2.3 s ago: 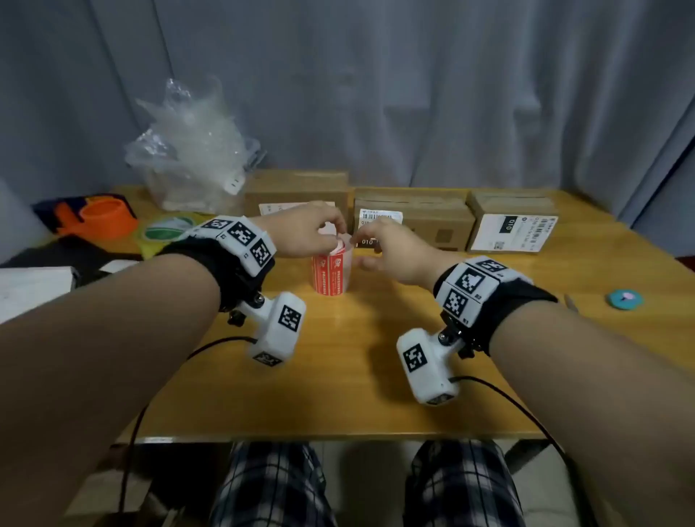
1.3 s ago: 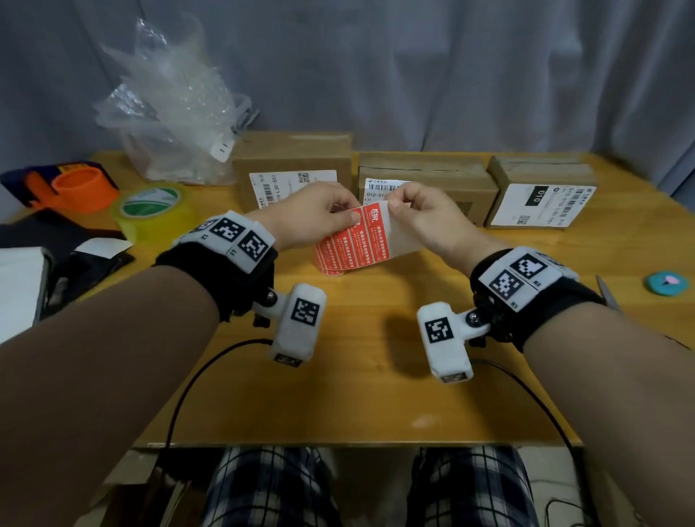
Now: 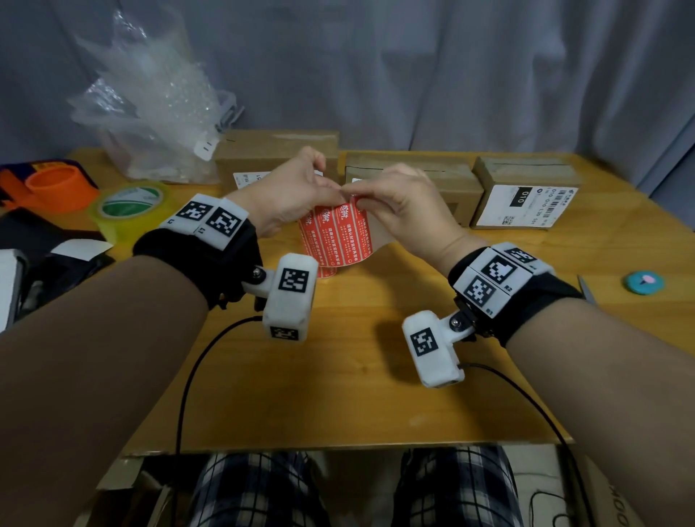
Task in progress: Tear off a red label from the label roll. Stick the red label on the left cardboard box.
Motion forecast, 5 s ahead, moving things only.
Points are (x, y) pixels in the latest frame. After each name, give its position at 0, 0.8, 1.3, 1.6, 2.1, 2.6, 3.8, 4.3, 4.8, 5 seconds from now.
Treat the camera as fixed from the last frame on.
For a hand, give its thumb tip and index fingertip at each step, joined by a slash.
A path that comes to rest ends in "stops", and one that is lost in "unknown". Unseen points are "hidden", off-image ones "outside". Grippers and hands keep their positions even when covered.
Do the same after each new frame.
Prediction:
roll of red labels: (336, 237) (334, 236) (330, 242) (332, 241) (332, 243) (339, 245) (332, 240) (336, 258) (331, 249) (331, 249)
red label: hidden hidden hidden hidden hidden hidden (366, 234) (387, 193) (333, 109) (300, 95)
left hand: (348, 197)/(334, 170) (348, 191)/(332, 168) (349, 192)/(331, 175) (360, 191)/(342, 176) (355, 198)/(353, 200) (359, 210)/(349, 195) (354, 205)/(340, 191) (361, 215)/(356, 207) (263, 126)/(269, 124) (256, 95)/(261, 99)
right hand: (357, 198)/(341, 184) (360, 190)/(365, 188) (347, 197)/(352, 207) (358, 200)/(362, 208) (374, 206)/(377, 207) (366, 215)/(355, 198) (377, 210)/(378, 204) (392, 175)/(392, 150) (346, 94)/(340, 69) (309, 80)/(302, 59)

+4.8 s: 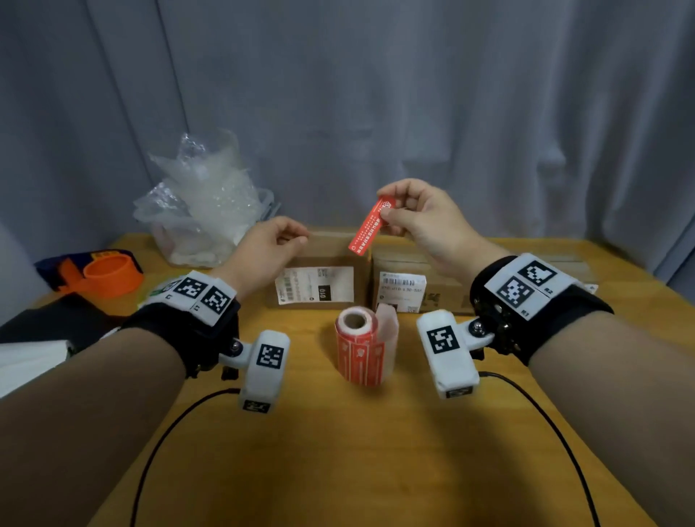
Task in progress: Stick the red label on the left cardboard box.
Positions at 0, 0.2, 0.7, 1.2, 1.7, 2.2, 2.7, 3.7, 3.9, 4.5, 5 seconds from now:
red label: (370, 226) (338, 207) (326, 228) (321, 231) (321, 238) (320, 244) (320, 242) (319, 244) (320, 241) (321, 244) (320, 248)
left hand: (306, 235)/(311, 233) (300, 207)/(303, 208) (321, 238)/(321, 228) (325, 232)/(311, 248) (316, 229)/(299, 242) (324, 233)/(304, 246) (320, 234)/(304, 246) (323, 242)/(302, 242) (320, 238)/(310, 243) (320, 248)/(302, 257) (313, 251)/(305, 253)
right hand: (381, 213)/(378, 197) (346, 196)/(342, 181) (327, 222)/(328, 204) (324, 225)/(323, 206) (315, 233)/(319, 211) (317, 234)/(323, 219) (315, 225)/(332, 227) (325, 256)/(317, 231) (329, 245)/(324, 229) (326, 245)/(314, 240) (336, 247)/(319, 238)

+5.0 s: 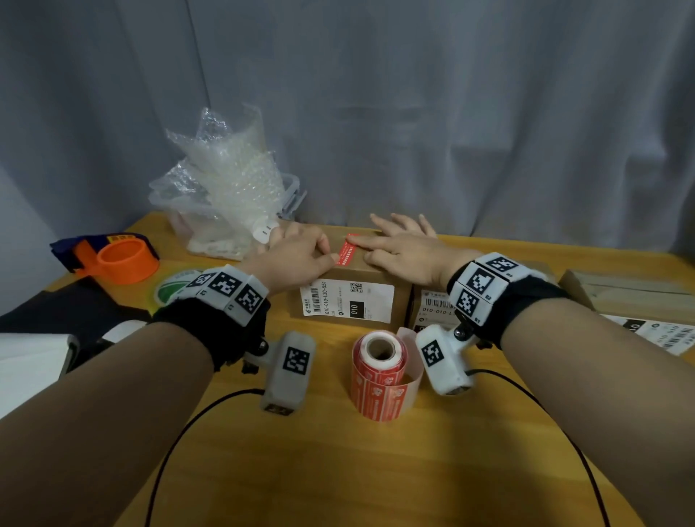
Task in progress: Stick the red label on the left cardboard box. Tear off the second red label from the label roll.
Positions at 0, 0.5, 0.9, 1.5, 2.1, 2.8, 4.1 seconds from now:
roll of red labels: (383, 377) (383, 377) (383, 377) (383, 377) (383, 377) (383, 377) (389, 391)
left hand: (338, 256)/(329, 257) (339, 251)/(342, 238) (336, 274)/(350, 261) (361, 267)/(361, 248) (369, 275)/(345, 234) (343, 280)/(350, 258) (411, 375)/(425, 347)
right hand: (365, 253)/(346, 239) (361, 251)/(343, 239) (351, 290)/(349, 230) (354, 288)/(374, 213) (351, 289)/(378, 208) (355, 294)/(357, 227) (425, 396)/(426, 350)

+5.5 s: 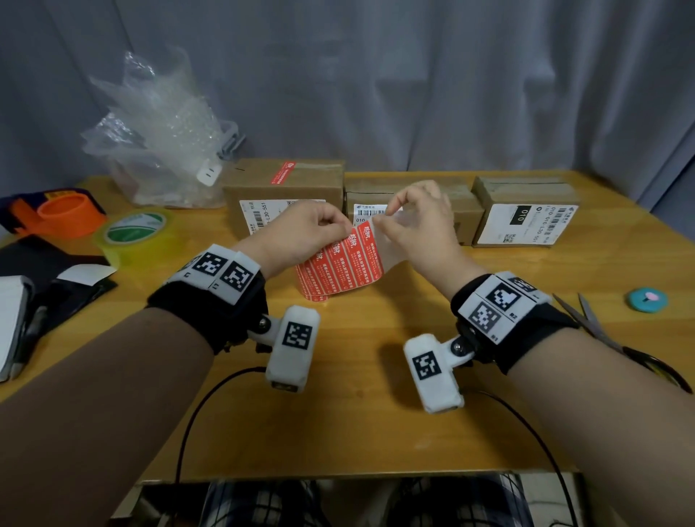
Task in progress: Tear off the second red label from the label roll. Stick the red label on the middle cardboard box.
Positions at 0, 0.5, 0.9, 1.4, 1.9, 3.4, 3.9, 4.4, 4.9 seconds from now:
roll of red labels: (337, 264) (330, 268) (328, 268) (327, 266) (329, 263) (317, 289) stops
red label: hidden hidden hidden hidden hidden (415, 145) (408, 180) (419, 184) (418, 180)
left hand: (355, 224)/(358, 232) (355, 222)/(360, 224) (359, 227)/(361, 231) (352, 216)/(348, 225) (335, 218)/(331, 215) (418, 133)/(413, 141) (412, 161)/(399, 160) (418, 175)/(413, 171) (413, 175)/(410, 172)
right hand: (373, 214)/(387, 212) (352, 223)/(357, 221) (352, 223)/(353, 230) (376, 222)/(377, 232) (409, 212)/(414, 237) (414, 148)/(417, 151) (410, 178)/(418, 180) (418, 192)/(422, 189) (427, 197)/(412, 177)

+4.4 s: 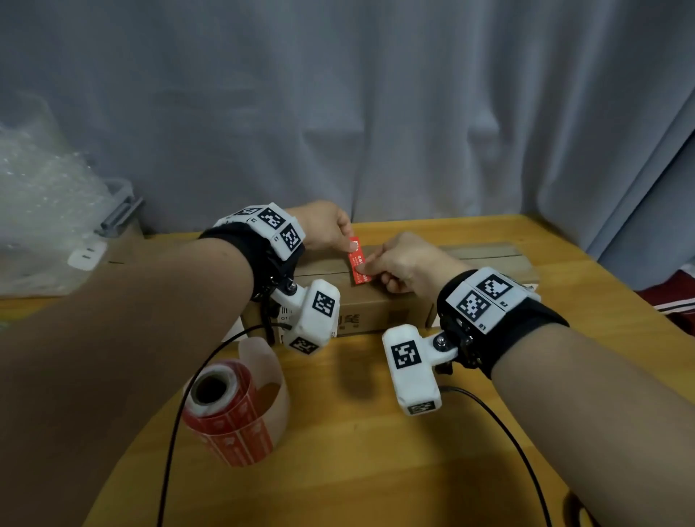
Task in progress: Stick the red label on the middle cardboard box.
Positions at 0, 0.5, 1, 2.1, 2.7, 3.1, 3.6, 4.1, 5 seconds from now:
red label: (358, 261) (357, 257) (356, 252) (355, 271) stops
left hand: (357, 249)/(351, 244) (351, 248)/(348, 244) (357, 249)/(351, 245) (358, 263)/(340, 234) (341, 291)/(361, 265) (355, 284)/(359, 265) (348, 296)/(360, 280) (339, 291)/(345, 279) (345, 308)/(323, 279)
right hand: (358, 273)/(363, 268) (368, 283)/(349, 257) (360, 269)/(358, 270) (362, 288)/(354, 286) (387, 279)/(371, 287) (384, 284)/(370, 289) (377, 270)/(358, 263) (358, 269)/(353, 242) (362, 280)/(346, 268)

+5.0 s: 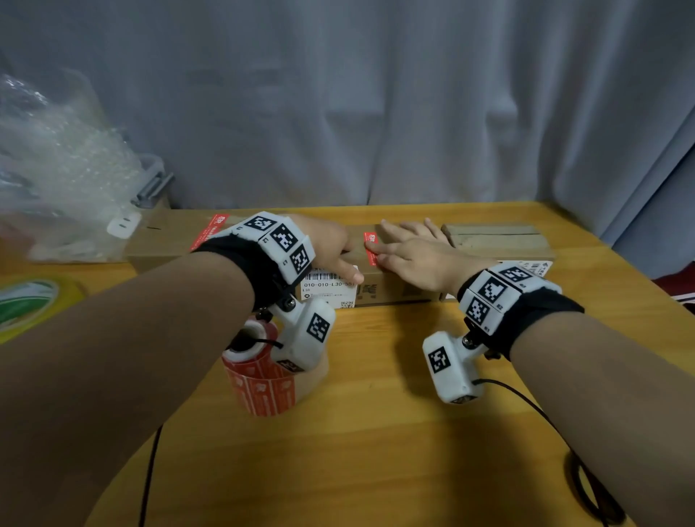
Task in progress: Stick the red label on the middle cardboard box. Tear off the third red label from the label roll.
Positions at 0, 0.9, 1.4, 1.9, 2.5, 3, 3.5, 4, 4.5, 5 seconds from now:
roll of red labels: (266, 373) (266, 373) (266, 373) (266, 373) (266, 373) (267, 365) (293, 345) (278, 353) (275, 355) (276, 361)
red label: (371, 248) (372, 237) (373, 253) (354, 248) stops
long flat cardboard box: (369, 271) (369, 271) (369, 271) (350, 269) (352, 278) stops
left hand: (363, 279)/(341, 253) (360, 277)/(344, 250) (361, 279)/(344, 250) (340, 278)/(319, 255) (342, 253)/(332, 229) (275, 334)/(277, 329) (302, 333)/(308, 332) (307, 324)/(314, 320) (315, 329)/(319, 327) (320, 330)/(300, 326)
right hand: (379, 253)/(364, 242) (354, 270)/(357, 240) (363, 307)/(362, 229) (351, 293)/(344, 235) (357, 283)/(348, 247) (294, 384)/(294, 339) (359, 311)/(356, 295) (304, 323)/(312, 325) (314, 320)/(314, 327) (311, 321)/(313, 338)

